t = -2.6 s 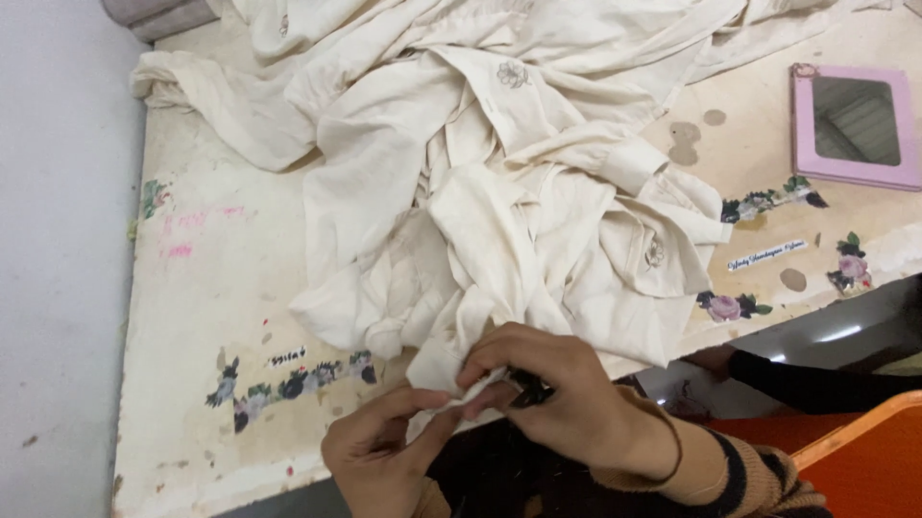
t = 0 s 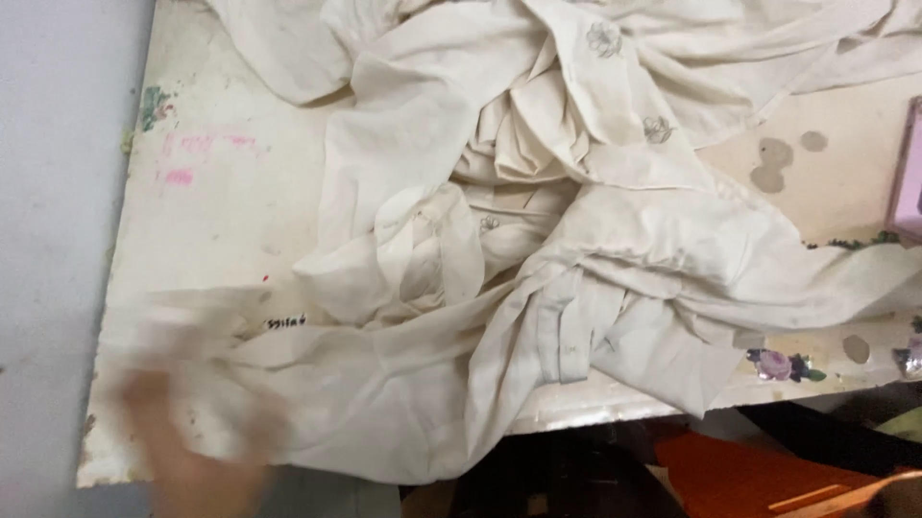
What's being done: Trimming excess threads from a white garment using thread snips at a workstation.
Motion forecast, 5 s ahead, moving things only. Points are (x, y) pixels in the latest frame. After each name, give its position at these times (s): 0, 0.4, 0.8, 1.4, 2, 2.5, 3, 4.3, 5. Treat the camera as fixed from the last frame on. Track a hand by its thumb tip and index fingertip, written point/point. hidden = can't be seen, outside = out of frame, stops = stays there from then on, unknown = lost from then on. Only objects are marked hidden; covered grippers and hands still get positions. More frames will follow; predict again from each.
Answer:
white long-sleeved blouse: (555, 317) (603, 272) (546, 292) (525, 270) (555, 279) (557, 280) (539, 281) (536, 270) (546, 284)
black and teal thread snips: hidden hidden hidden hidden (639, 346) (626, 400) (772, 306) (642, 350) (709, 394)
left hand: (280, 412)/(175, 359) (310, 362)/(325, 333) (229, 190)/(181, 194) (547, 352)/(564, 331) (507, 339)/(512, 321) (558, 350)/(550, 340) (501, 346)/(497, 347) (537, 330)/(530, 306) (479, 345)/(517, 335)
right hand: (820, 271)/(800, 254) (769, 175)/(748, 196) (811, 156)/(838, 125) (577, 265)/(567, 239) (569, 325)/(584, 305) (584, 361)/(578, 360) (729, 269)/(720, 278) (604, 354)/(604, 337) (645, 374)/(684, 364)

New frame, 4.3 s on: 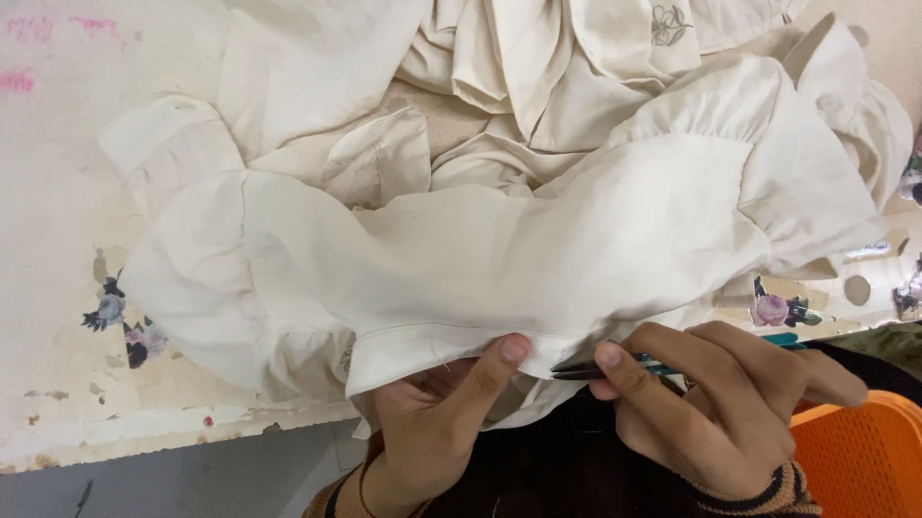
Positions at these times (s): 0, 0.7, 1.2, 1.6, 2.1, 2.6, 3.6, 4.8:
white long-sleeved blouse: (519, 259) (527, 259) (518, 272) (515, 271) (511, 264) (540, 292) (545, 196) (528, 203)
black and teal thread snips: (655, 364) (743, 428) (698, 467) (669, 363) (659, 366) (730, 179) (619, 338) (597, 258)
left hand: (521, 345)/(510, 309) (443, 346)/(489, 321) (517, 385)/(481, 316) (517, 374)/(486, 316) (512, 367)/(491, 322) (382, 415)/(454, 390) (525, 248)/(520, 242) (503, 266)/(507, 251)
right hand: (605, 366)/(605, 344) (661, 399)/(706, 378) (649, 448)/(649, 391) (592, 363)/(597, 345) (589, 366)/(603, 377) (637, 201)/(612, 230) (535, 315)/(562, 257) (604, 243)/(603, 242)

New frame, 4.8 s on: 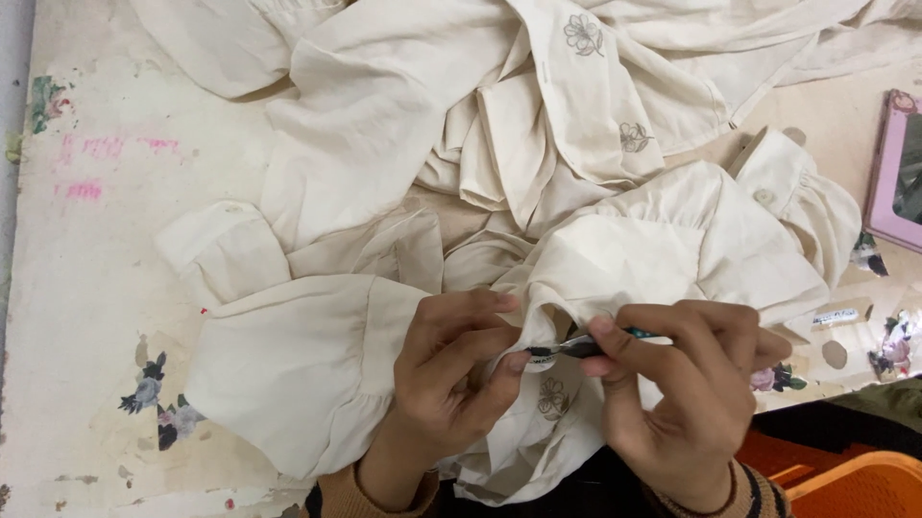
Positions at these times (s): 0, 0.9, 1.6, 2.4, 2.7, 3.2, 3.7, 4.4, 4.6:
white long-sleeved blouse: (533, 302) (590, 346) (632, 339) (626, 336) (621, 334) (616, 338) stops
black and teal thread snips: (591, 344) (763, 415) (804, 507) (757, 414) outside outside (716, 440) (753, 460) (747, 452)
left hand: (517, 354)/(518, 340) (563, 411)/(594, 332) (603, 377)/(608, 372) (670, 418)/(643, 405) (657, 410)/(626, 415) (653, 420)/(632, 435) (664, 434)/(636, 442) (649, 430)/(634, 443) (655, 431)/(638, 444)
right hand: (595, 332)/(595, 331) (715, 365)/(676, 352) (726, 426)/(718, 437) (672, 376)/(657, 387) (679, 491)/(694, 459) outside/(694, 468) (657, 438)/(668, 461) (680, 451)/(690, 455) (699, 440)/(683, 458)

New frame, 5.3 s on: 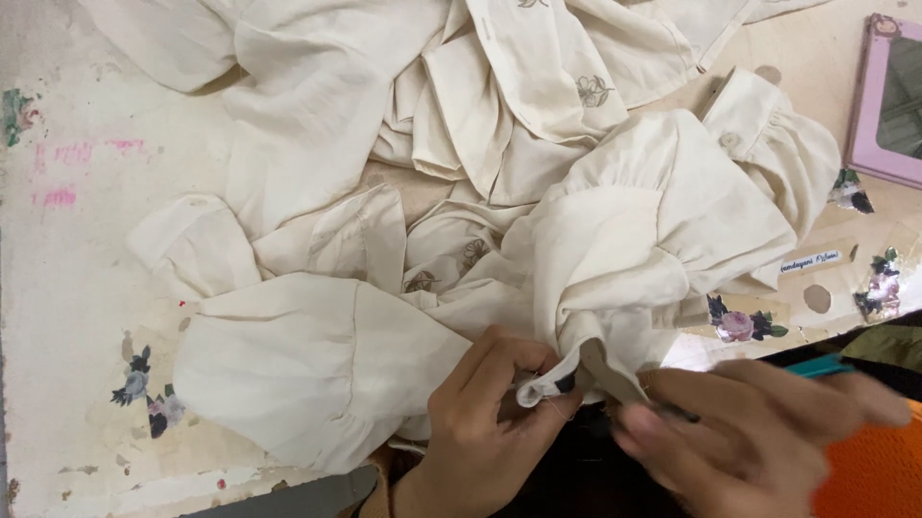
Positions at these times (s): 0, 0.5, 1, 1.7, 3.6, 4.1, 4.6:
white long-sleeved blouse: (530, 288) (530, 289) (529, 288) (530, 285) (481, 328) (441, 341) (475, 329)
black and teal thread snips: (691, 403) (706, 441) (662, 427) (650, 389) hidden (490, 290) (540, 418)
left hand: (577, 370)/(552, 380) (581, 376)/(562, 369) (603, 401)/(560, 388) (563, 385)/(543, 380) (268, 317)/(254, 292) (323, 335)/(320, 290) (401, 388)/(412, 371)
right hand: (628, 421)/(630, 419) (600, 431)/(619, 369) (599, 415)/(574, 401) (580, 390)/(600, 403) (703, 251)/(695, 157) (469, 305)/(408, 282) (430, 400)/(435, 356)

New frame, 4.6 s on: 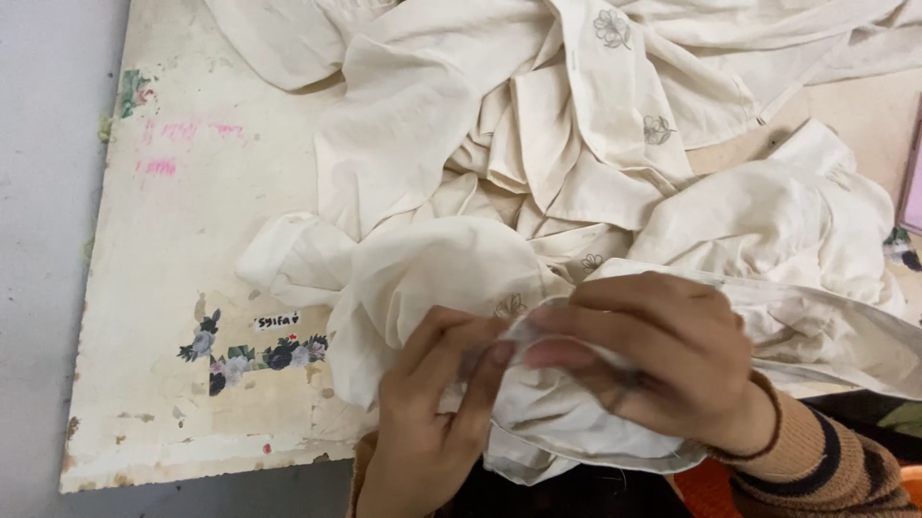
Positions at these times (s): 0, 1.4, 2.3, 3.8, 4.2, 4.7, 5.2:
white long-sleeved blouse: (576, 302) (570, 310) (565, 317) (564, 310) (549, 317) (542, 307) (543, 303)
black and teal thread snips: (634, 381) (606, 341) (624, 429) (647, 420) (629, 380) (601, 434) (615, 341)
left hand: (504, 346)/(511, 335) (517, 368)/(520, 359) (538, 374)/(538, 355) (524, 406)/(532, 395) (519, 382)/(493, 412) (516, 382)/(519, 371) (522, 372)/(522, 372)
right hand: (526, 361)/(544, 318) (588, 332)/(590, 329) (568, 374)/(569, 348) (620, 422)/(585, 349) (562, 434)/(543, 396) (513, 396)/(515, 377) (617, 364)/(593, 325)

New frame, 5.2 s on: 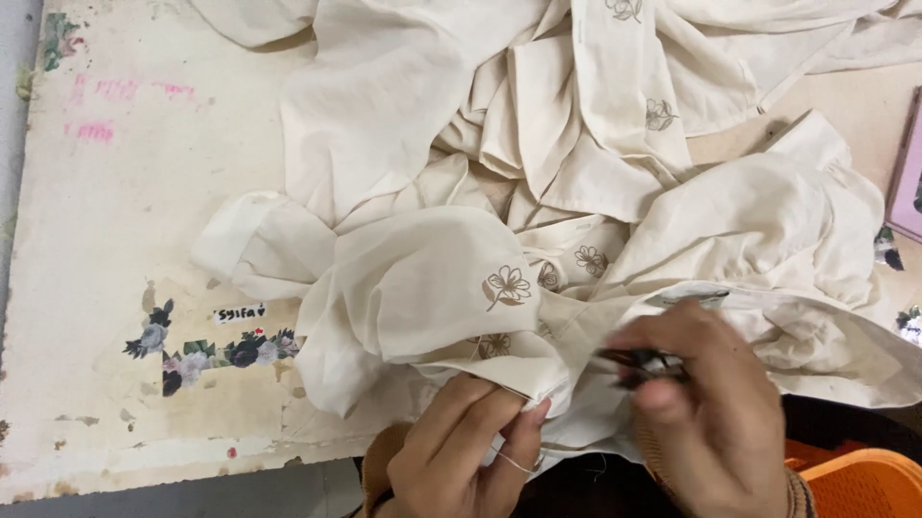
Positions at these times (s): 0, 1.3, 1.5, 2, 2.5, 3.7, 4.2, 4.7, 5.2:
white long-sleeved blouse: (562, 317) (581, 325) (579, 319) (577, 317) (573, 317) (563, 331) (638, 326) (663, 262) (649, 277)
black and teal thread snips: (645, 364) (775, 459) (636, 446) (689, 397) (622, 403) hidden (851, 436) (770, 379) (733, 369)
left hand: (538, 396)/(537, 395) (526, 385)/(525, 377) (520, 377)/(524, 377) (519, 383)/(524, 383) (519, 388)/(525, 388) (454, 359)/(450, 347) (609, 371)/(591, 370) (292, 216)/(312, 138) (593, 297)/(598, 350)
right hand: (654, 395)/(615, 341) (687, 455)/(691, 426) (580, 410)/(558, 392) (606, 413)/(612, 388) (571, 457)/(612, 403) (873, 338)/(759, 293) (749, 411)/(771, 432) (757, 319)/(763, 311) (741, 391)/(736, 388)

